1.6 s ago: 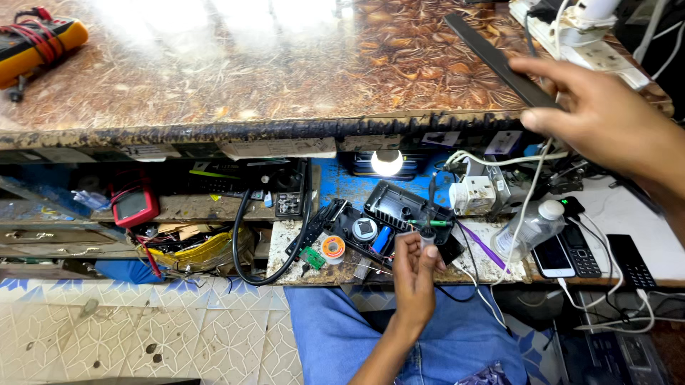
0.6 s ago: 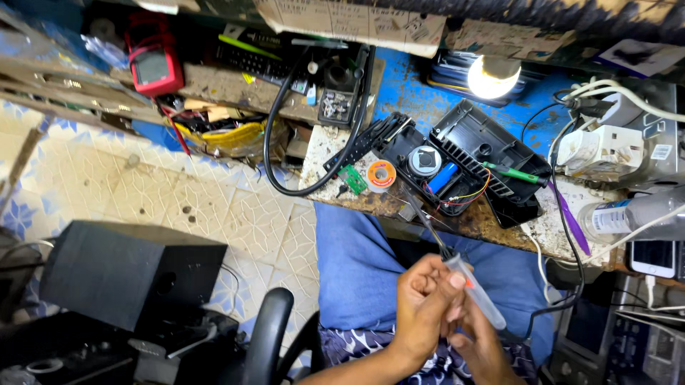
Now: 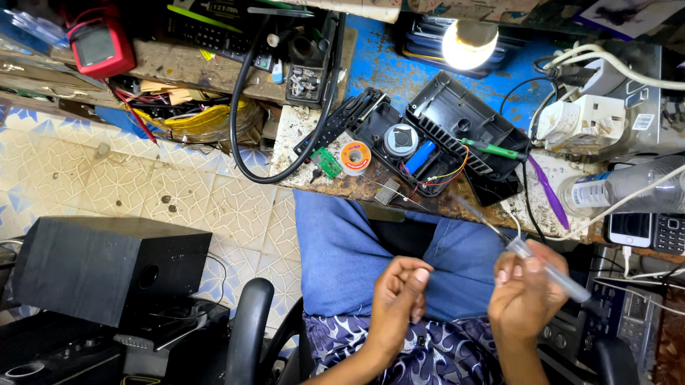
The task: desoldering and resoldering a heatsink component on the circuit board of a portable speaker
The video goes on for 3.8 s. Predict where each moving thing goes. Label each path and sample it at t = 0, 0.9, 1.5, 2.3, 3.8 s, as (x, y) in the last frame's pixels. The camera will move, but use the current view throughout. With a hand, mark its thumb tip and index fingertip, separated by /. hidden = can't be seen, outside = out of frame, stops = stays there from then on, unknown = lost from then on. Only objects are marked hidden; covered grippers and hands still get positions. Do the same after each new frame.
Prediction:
soldering iron with clear handle: (518, 248) (497, 250) stops
left hand: (425, 272)/(428, 272) (412, 263)/(421, 271) stops
right hand: (528, 261)/(532, 250) (515, 257)/(509, 251) (514, 259)/(510, 253) (511, 257)/(509, 253) (510, 256)/(505, 250)

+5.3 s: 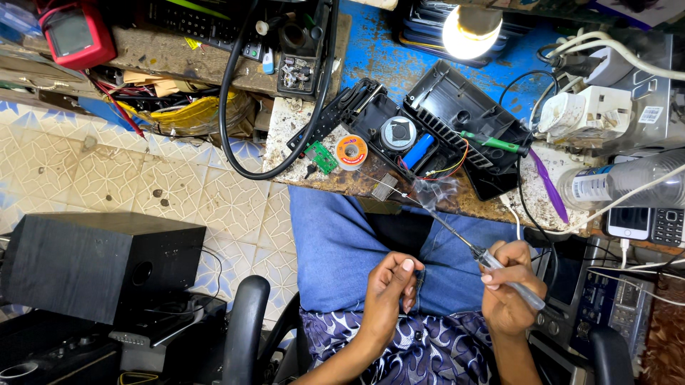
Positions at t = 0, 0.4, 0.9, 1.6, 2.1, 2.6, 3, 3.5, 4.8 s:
soldering iron with clear handle: (487, 260) (486, 260) (485, 258) (483, 257) (482, 257) (684, 303) outside (501, 243) (425, 229)
left hand: (409, 261)/(420, 270) (409, 261)/(420, 269) (409, 261)/(420, 269) (408, 261)/(419, 270) (408, 260)/(419, 270) (408, 259)/(418, 268) (407, 263)/(417, 272) (335, 221)/(344, 218) (327, 170)/(321, 164)
right hand: (492, 283)/(487, 283) (491, 281)/(486, 283) (488, 280)/(483, 280) (487, 279)/(482, 280) (487, 279)/(481, 279) (674, 337)/outside outside (484, 268)/(462, 245) (398, 253)/(395, 251)

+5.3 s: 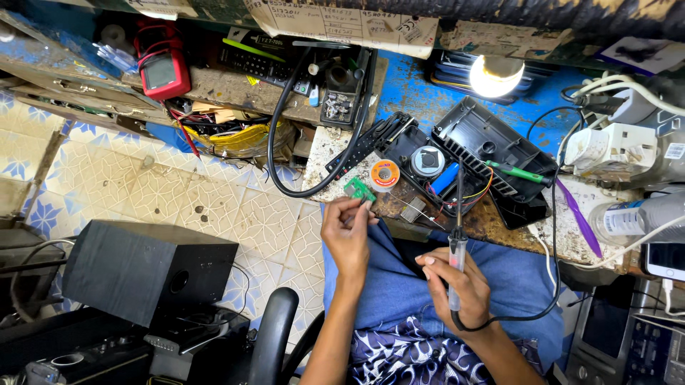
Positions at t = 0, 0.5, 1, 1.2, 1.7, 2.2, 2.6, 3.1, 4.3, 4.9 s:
soldering iron with clear handle: (458, 246) (496, 242) (469, 224) (469, 221) (480, 228) (486, 226) (486, 224) (486, 224) stops
small green circuit board: (359, 191) (439, 264) (434, 245) (434, 236) (435, 229) stops
left hand: (367, 203)/(360, 203) (443, 283)/(434, 278) (442, 261)/(433, 259) (438, 252)/(431, 250) (441, 246)/(433, 244) (440, 242)/(433, 241) (441, 244)/(436, 244) (443, 246)/(437, 245) (441, 241)/(437, 244) (439, 244)/(438, 251)
right hand: (428, 271)/(428, 262) (455, 273)/(467, 257) (449, 249)/(444, 237) (449, 240)/(445, 230) (449, 245)/(452, 235) (445, 243)/(452, 230) (448, 239)/(453, 228) (448, 237)/(453, 228) stops

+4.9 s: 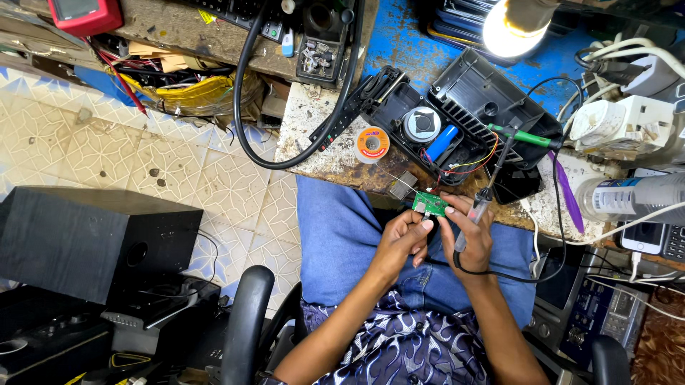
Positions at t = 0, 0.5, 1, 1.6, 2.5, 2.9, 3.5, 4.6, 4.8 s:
soldering iron with clear handle: (481, 203) (483, 204) (485, 205) (484, 205) (484, 202) (482, 202) (397, 194) (532, 183) (522, 177)
small silver heatsink block: (402, 186) (402, 186) (402, 186) (402, 186) (402, 186) (402, 186) hidden (478, 210) (466, 203)
right hand: (438, 216)/(444, 210) (441, 217)/(448, 210) (447, 221)/(451, 211) (446, 219)/(451, 209) (443, 215)/(449, 205) (442, 218)/(448, 206) (401, 224)/(383, 209) (465, 211)/(487, 191) (457, 200)/(479, 186)

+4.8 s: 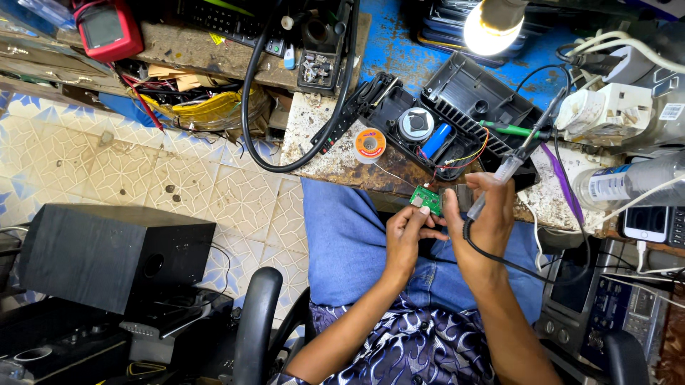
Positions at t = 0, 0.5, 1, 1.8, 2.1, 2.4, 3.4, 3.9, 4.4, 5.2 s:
soldering iron with clear handle: (511, 166) (497, 168) (475, 189) (472, 200) (479, 206) (475, 216) (465, 214) (473, 218) (475, 213) (476, 212)
small green circuit board: (427, 200) (426, 201) (424, 204) (425, 210) (427, 212) (428, 213) (430, 206) (433, 215) stops
small silver heatsink block: (463, 197) (454, 189) (446, 188) (442, 188) (443, 192) (441, 191) (447, 190) stops
left hand: (427, 209)/(432, 226) (427, 208)/(433, 226) (428, 212)/(435, 228) (426, 217)/(435, 228) (426, 219)/(435, 230) (426, 218)/(434, 232) (431, 212)/(435, 231) (432, 223)/(439, 234) stops
right hand: (452, 192)/(471, 176) (436, 186)/(459, 177) (440, 205)/(444, 195) (441, 211)/(443, 199) (444, 216)/(449, 205) (450, 235)/(450, 221) (445, 229)/(443, 220) (455, 229)/(450, 221) (456, 225)/(452, 217) (457, 224)/(451, 215)

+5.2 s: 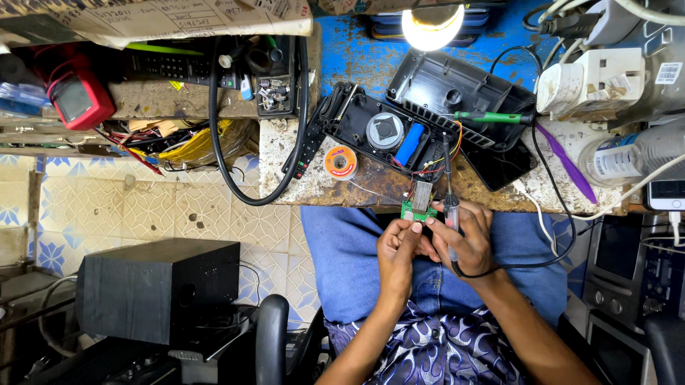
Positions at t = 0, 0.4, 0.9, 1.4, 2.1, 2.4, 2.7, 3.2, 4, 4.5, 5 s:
soldering iron with clear handle: (452, 211) (453, 209) (459, 250) (360, 203) (339, 232) (387, 258) (454, 250) (432, 238) (421, 225) stops
small green circuit board: (417, 213) (417, 212) (417, 213) (429, 203) stops
left hand: (418, 225)/(423, 226) (418, 225)/(423, 225) (415, 224)/(414, 231) (386, 222)/(383, 206) (365, 243)/(355, 225) (413, 229)/(417, 226) (413, 225)/(415, 231) (416, 224)/(415, 223) (409, 224)/(414, 223) (409, 222)/(422, 239) (416, 228)/(413, 233)
right hand: (435, 226)/(424, 219) (433, 227)/(426, 220) (448, 292)/(446, 267) (361, 234)/(342, 218) (338, 267)/(333, 235) (400, 314)/(390, 270) (464, 264)/(475, 246) (442, 238)/(446, 231) (426, 216)/(434, 217) (424, 217)/(433, 217) (432, 217)/(441, 218)

